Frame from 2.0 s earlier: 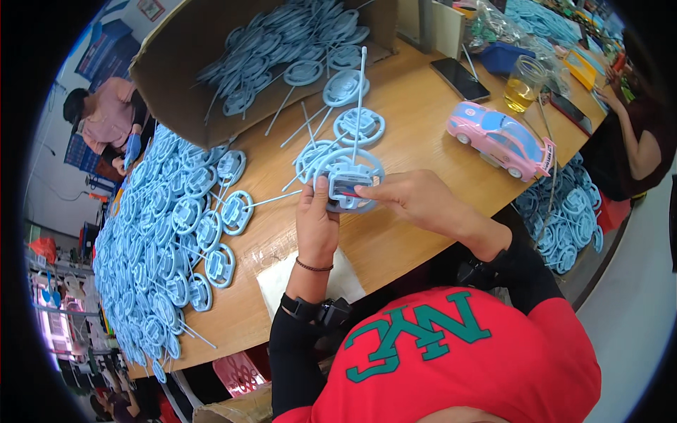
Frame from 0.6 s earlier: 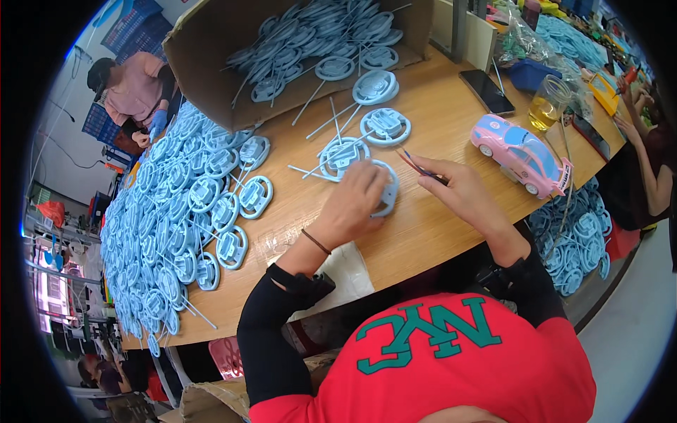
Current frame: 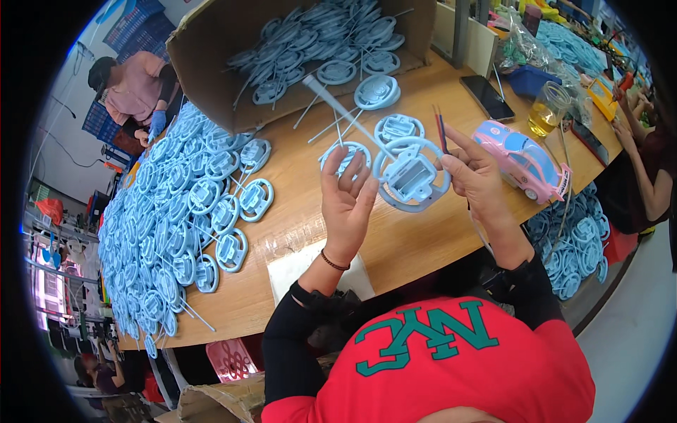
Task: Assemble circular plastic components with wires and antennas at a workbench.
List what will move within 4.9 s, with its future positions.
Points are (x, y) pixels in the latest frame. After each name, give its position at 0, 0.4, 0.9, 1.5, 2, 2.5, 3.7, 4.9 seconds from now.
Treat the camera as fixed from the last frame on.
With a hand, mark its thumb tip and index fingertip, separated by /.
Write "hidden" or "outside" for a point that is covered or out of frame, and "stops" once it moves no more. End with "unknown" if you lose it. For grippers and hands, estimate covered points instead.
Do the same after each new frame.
red and blue wired test probes: (442, 135) (411, 172) (390, 196) (381, 201) (403, 187) (431, 196) (424, 197) (585, 254)
blue wheel remote with antenna: (410, 174) (368, 162) (385, 183) (377, 189) (137, 174) hidden hidden hidden
blue wheel remote with antenna: hidden hidden hidden hidden hidden hidden (43, 203) (432, 271)
left hand: (378, 184)/(345, 146) (342, 171)/(351, 160) (358, 182)/(366, 176) (348, 178)/(367, 176) (257, 139)/(258, 132) (186, 172)/(180, 169) (64, 197)/(50, 192) (425, 250)/(436, 269)
right hand: (445, 159)/(443, 127) (426, 182)/(412, 160) (416, 203)/(399, 195) (406, 212)/(389, 198) (426, 198)/(411, 181) (447, 205)/(436, 190) (444, 215)/(431, 197) (577, 268)/(587, 256)

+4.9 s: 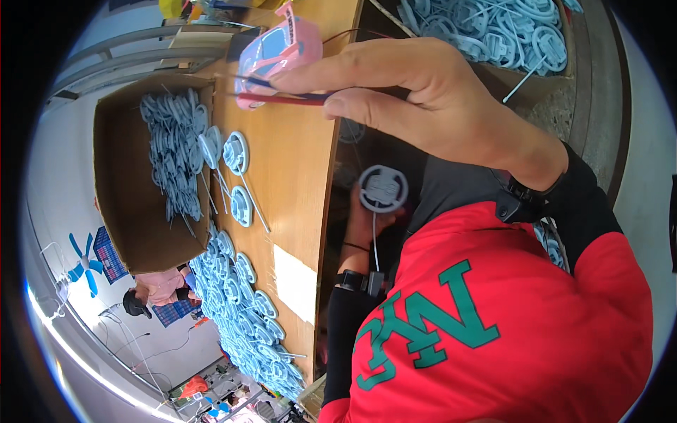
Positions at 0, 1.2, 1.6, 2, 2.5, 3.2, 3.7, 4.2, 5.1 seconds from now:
red and blue wired test probes: (284, 93) (228, 171) (216, 196) (225, 210) (233, 228) (247, 223) (253, 225) (265, 184) (219, 171)
blue wheel remote with antenna: (241, 206) (241, 206) (242, 203) (256, 199) (243, 206) (261, 202) (266, 216) hidden hidden
blue wheel remote with antenna: (210, 147) (210, 147) (210, 147) (210, 147) (210, 147) (210, 147) (210, 147) (210, 147) (231, 180)
left hand: (353, 183)/(386, 182) (393, 216)/(388, 201) (239, 214)/(242, 213) (239, 207)/(249, 212) (225, 238)/(224, 224) (240, 228)/(246, 215) (237, 237)/(250, 222) (183, 216)/(181, 210) (232, 191)/(230, 189)
right hand: (332, 102)/(289, 87) (263, 164)/(233, 165) (244, 191)/(212, 190) (243, 207)/(223, 206) (242, 214)/(232, 224) (259, 208)/(247, 220) (269, 212)/(253, 222) (280, 179)/(264, 179) (233, 171)/(204, 171)

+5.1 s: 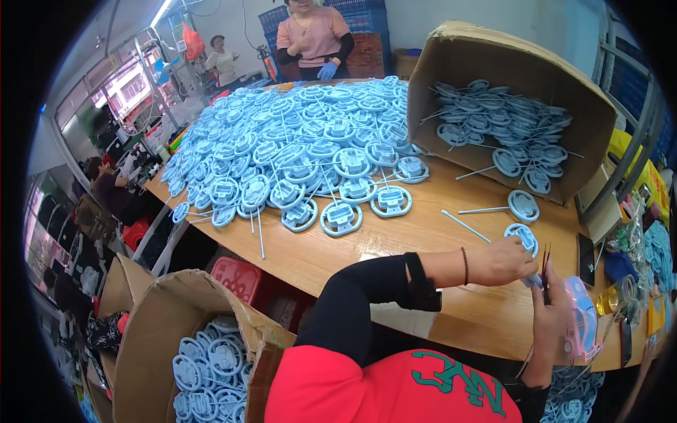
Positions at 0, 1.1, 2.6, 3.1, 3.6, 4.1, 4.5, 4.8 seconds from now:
red and blue wired test probes: (546, 277) (506, 276) (507, 288) (542, 296) (532, 269) (543, 287) (502, 277) (498, 274)
blue wheel remote with antenna: (531, 278) (497, 260) (361, 72) hidden hidden hidden hidden hidden
blue wheel remote with antenna: (520, 239) (520, 239) (520, 239) (524, 244) (531, 269) (509, 281) (501, 261) (499, 264)
left hand: (521, 273)/(522, 269) (488, 241)/(493, 240) (416, 110)/(420, 107) (520, 256)/(533, 227) (517, 243)/(518, 239) (495, 258)/(501, 259) (488, 245)/(494, 245) (486, 249)/(493, 251)
right hand: (540, 289)/(552, 263) (519, 299)/(513, 282) (512, 310)/(512, 290) (537, 313)/(543, 295) (519, 296)/(539, 273) (533, 286)/(539, 264) (513, 299)/(508, 284) (509, 293)/(502, 281)

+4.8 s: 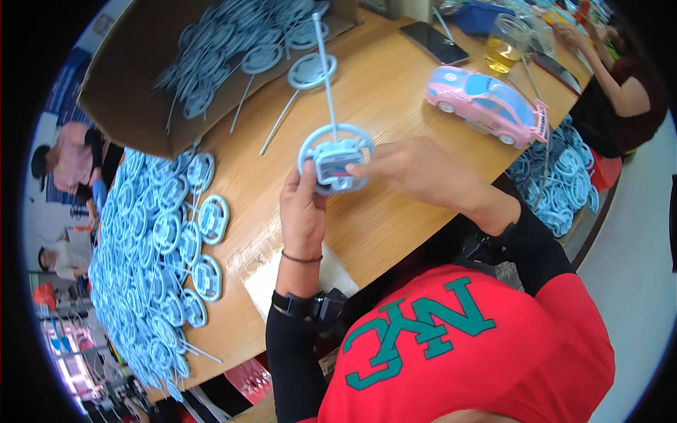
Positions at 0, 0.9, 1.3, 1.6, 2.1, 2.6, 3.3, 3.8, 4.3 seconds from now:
red and blue wired test probes: (345, 171) (364, 176) (392, 158) (409, 142) (383, 130) (372, 150) (352, 179) (345, 184) (380, 172)
blue wheel remote with antenna: (336, 159) (188, 182) hidden hidden hidden hidden hidden hidden hidden
blue wheel remote with antenna: (312, 70) (312, 70) (313, 70) (323, 66) (378, 172) (340, 158) (347, 168) (339, 173) (73, 226)
left hand: (308, 162)/(319, 152) (165, 207)/(179, 183) (285, 88)/(288, 71) (313, 90)/(314, 85) (369, 163)/(368, 152) (314, 159)/(324, 149) (319, 168)/(331, 163) (301, 165)/(324, 161) (100, 218)/(110, 218)
right hand: (378, 172)/(357, 171) (393, 185)/(372, 177) (416, 169)/(400, 156) (431, 157)/(416, 138) (402, 154)/(386, 120) (402, 158)/(377, 140) (388, 182)/(366, 177) (380, 191)/(357, 183) (407, 182)/(390, 168)

